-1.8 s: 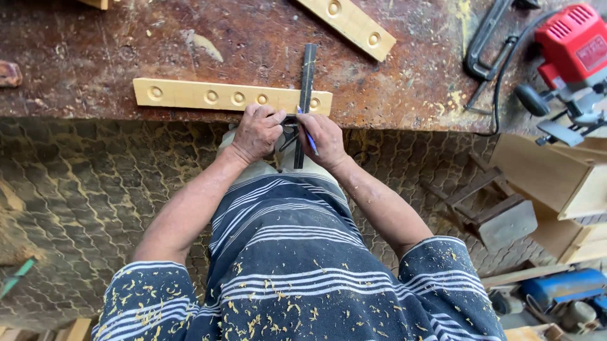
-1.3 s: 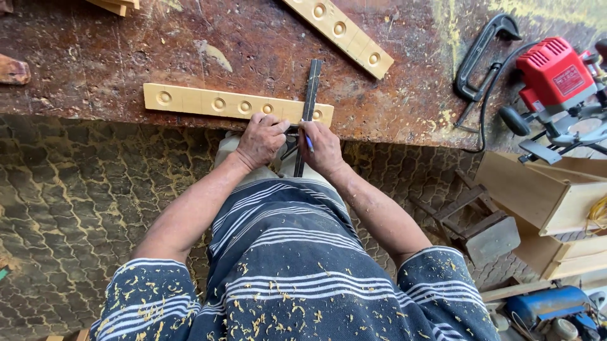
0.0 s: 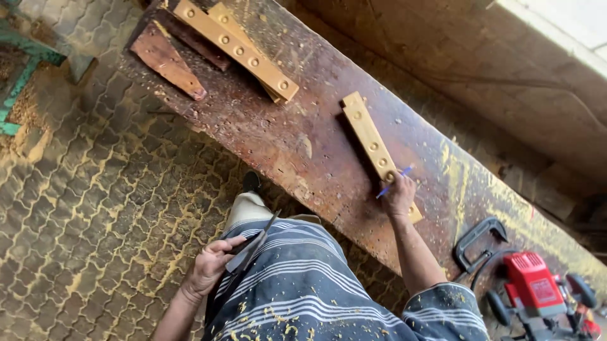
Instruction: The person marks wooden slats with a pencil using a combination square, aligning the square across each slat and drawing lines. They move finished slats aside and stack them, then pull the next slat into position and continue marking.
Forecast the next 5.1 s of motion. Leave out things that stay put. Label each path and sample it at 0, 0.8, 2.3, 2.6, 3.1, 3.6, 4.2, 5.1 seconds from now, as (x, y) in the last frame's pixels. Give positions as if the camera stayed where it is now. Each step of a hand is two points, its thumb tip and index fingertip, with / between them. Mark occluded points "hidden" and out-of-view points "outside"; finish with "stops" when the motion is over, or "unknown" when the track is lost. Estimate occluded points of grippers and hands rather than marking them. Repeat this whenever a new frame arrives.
metal combination square: (243, 262) (197, 236) (334, 240) (347, 228) (349, 225) (350, 225) (351, 225) (371, 236)
blue pencil: (395, 182) (289, 87) (360, 236) (361, 238) (358, 241) (372, 256) (363, 253) (391, 259)
long yellow slat with five recesses: (381, 157) (414, 202) stops
long pinkish slat with five recesses: (236, 50) (238, 56) (349, 196) (325, 202) (322, 203) (326, 203) stops
left hand: (229, 252)/(236, 242) (187, 245)/(195, 233) (313, 243)/(311, 236) (327, 238)/(324, 236) (327, 232)/(325, 229) (328, 231)/(325, 228) (331, 230)/(327, 228) (351, 241)/(351, 238)
right hand: (383, 178)/(390, 171) (275, 93)/(278, 81) (340, 237)/(348, 227) (350, 237)/(354, 228) (347, 239)/(350, 230) (368, 240)/(373, 228) (360, 247)/(361, 244) (390, 252)/(395, 246)

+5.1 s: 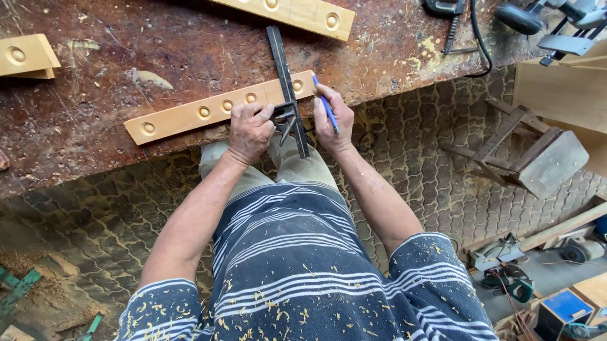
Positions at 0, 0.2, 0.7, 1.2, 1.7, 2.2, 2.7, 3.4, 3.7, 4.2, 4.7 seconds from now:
metal combination square: (288, 99) (287, 96) (286, 85) (210, 118) (185, 124) (186, 121) (181, 125) (181, 128) (165, 132) (160, 133) (159, 133)
blue pencil: (326, 106) (305, 126) (290, 119) (273, 138) (222, 129) (220, 132) (198, 133) (193, 121) (190, 124) (181, 135) (180, 133)
left hand: (273, 127)/(269, 126) (273, 125)/(269, 127) (274, 127)/(269, 128) (198, 142)/(194, 150) (173, 152)/(166, 156) (172, 153)/(167, 154) (168, 153)/(164, 157) (170, 154)/(169, 158) (154, 159)/(153, 165) (148, 163)/(147, 166) (147, 162)/(145, 168)
right hand: (318, 99)/(320, 86) (296, 122)/(295, 110) (283, 114)/(281, 104) (264, 134)/(259, 127) (214, 127)/(206, 118) (212, 129)/(204, 122) (184, 133)/(176, 125) (183, 125)/(187, 125) (177, 124)/(174, 119) (172, 135)/(164, 131) (171, 134)/(164, 129)

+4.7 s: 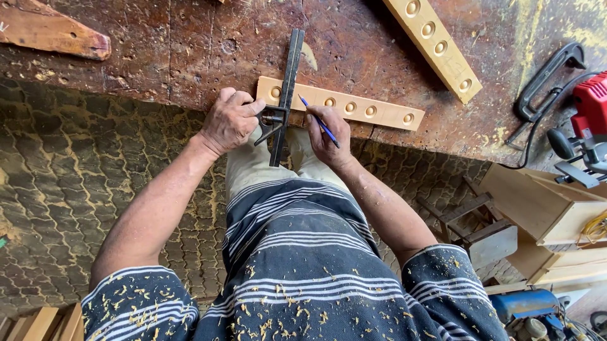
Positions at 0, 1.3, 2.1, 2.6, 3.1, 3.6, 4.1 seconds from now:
metal combination square: (284, 104) (202, 122) (206, 137) (279, 115) (292, 94) stops
blue pencil: (320, 121) (313, 35) (307, 78) (348, 92) (326, 111) (330, 114) (325, 116)
short yellow slat with three recesses: outside outside (225, 58) (258, 75) (273, 81) stops
left hand: (256, 124)/(249, 127) (192, 144)/(186, 146) (198, 168)/(186, 165) (260, 138)/(249, 140) (263, 117)/(258, 117) stops
right hand: (310, 117)/(309, 110) (298, 38)/(302, 17) (296, 92)/(296, 76) (339, 104)/(340, 94) (314, 114)/(313, 96) (325, 110)/(322, 98) (319, 110)/(318, 96)

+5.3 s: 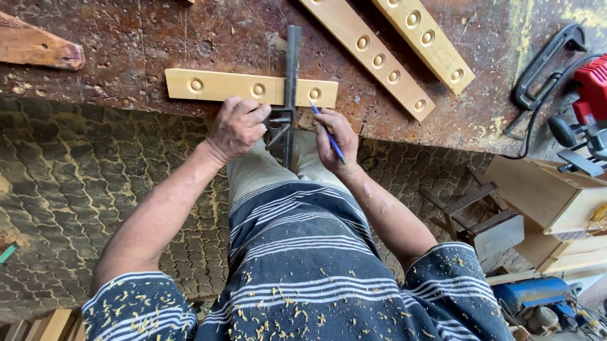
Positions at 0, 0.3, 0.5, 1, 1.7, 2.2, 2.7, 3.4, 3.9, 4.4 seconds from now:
metal combination square: (288, 104) (304, 105) (303, 105) (304, 105) (300, 106) (277, 111) (243, 107) stops
blue pencil: (328, 133) (338, 134) (340, 137) (339, 139) (316, 121) (326, 99) (279, 124) (280, 122) (261, 113) (270, 81)
left hand: (262, 130)/(256, 132) (276, 128)/(271, 130) (276, 127)/(271, 127) (278, 127)/(271, 128) (274, 128)/(270, 128) (254, 131)/(248, 138) (216, 130)/(213, 134) stops
right hand: (320, 126)/(317, 117) (330, 128)/(331, 118) (333, 130)/(334, 120) (330, 131)/(332, 122) (302, 116)/(302, 111) (313, 87)/(312, 82) (270, 114)/(269, 108) (273, 110)/(270, 104) (243, 112)/(244, 109) (250, 72)/(252, 69)

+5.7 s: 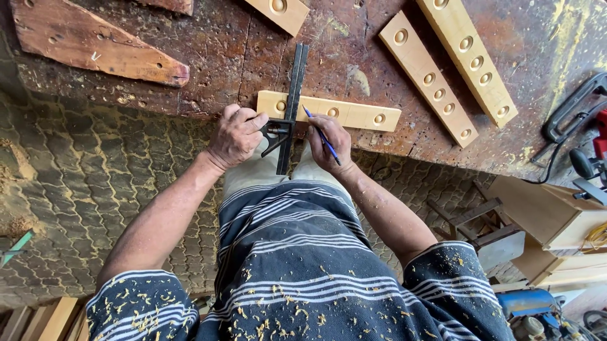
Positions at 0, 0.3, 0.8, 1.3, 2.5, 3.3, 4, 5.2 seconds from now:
metal combination square: (289, 115) (290, 114) (280, 112) (226, 113) (232, 117) (323, 116) (332, 116) (330, 114)
blue pencil: (322, 136) (320, 136) (323, 153) (332, 100) (353, 68) (347, 145) stops
short yellow slat with three recesses: (329, 111) (329, 111) (329, 111) (326, 101) (455, 92) stops
short yellow slat with three recesses: (277, 9) (277, 9) (277, 9) (277, 9) (276, 13) (310, 99) (307, 97) (303, 95)
left hand: (261, 136)/(255, 138) (262, 136)/(254, 138) (258, 129)/(249, 138) (223, 145)/(217, 140) (230, 152)/(220, 143) (296, 135)/(292, 133) (302, 136)/(299, 131) (303, 134)/(301, 131)
right hand: (312, 126)/(312, 118) (311, 127)/(310, 119) (308, 148)/(309, 141) (326, 106)/(326, 89) (343, 80)/(343, 63) (334, 142)/(338, 134) (339, 139)/(340, 124) (337, 139)/(338, 124)

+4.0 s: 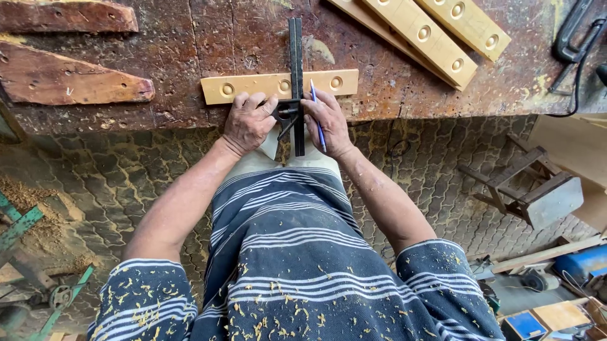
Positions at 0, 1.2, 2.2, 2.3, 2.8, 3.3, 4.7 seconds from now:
metal combination square: (296, 95) (294, 94) (296, 93) (296, 93) (303, 92) (344, 92) (344, 83)
blue pencil: (318, 117) (317, 115) (330, 112) (325, 110) (363, 111) (379, 109) (345, 118)
left hand: (272, 123)/(269, 119) (274, 121)/(271, 118) (276, 117)/(270, 115) (276, 117)/(270, 115) (284, 112)/(278, 118) (322, 116)/(317, 117) (321, 116)/(316, 117)
right hand: (309, 116)/(304, 101) (308, 116)/(302, 100) (325, 102)/(323, 94) (316, 102)/(315, 93) (353, 104)/(350, 98) (374, 102)/(375, 89) (339, 113)/(340, 102)

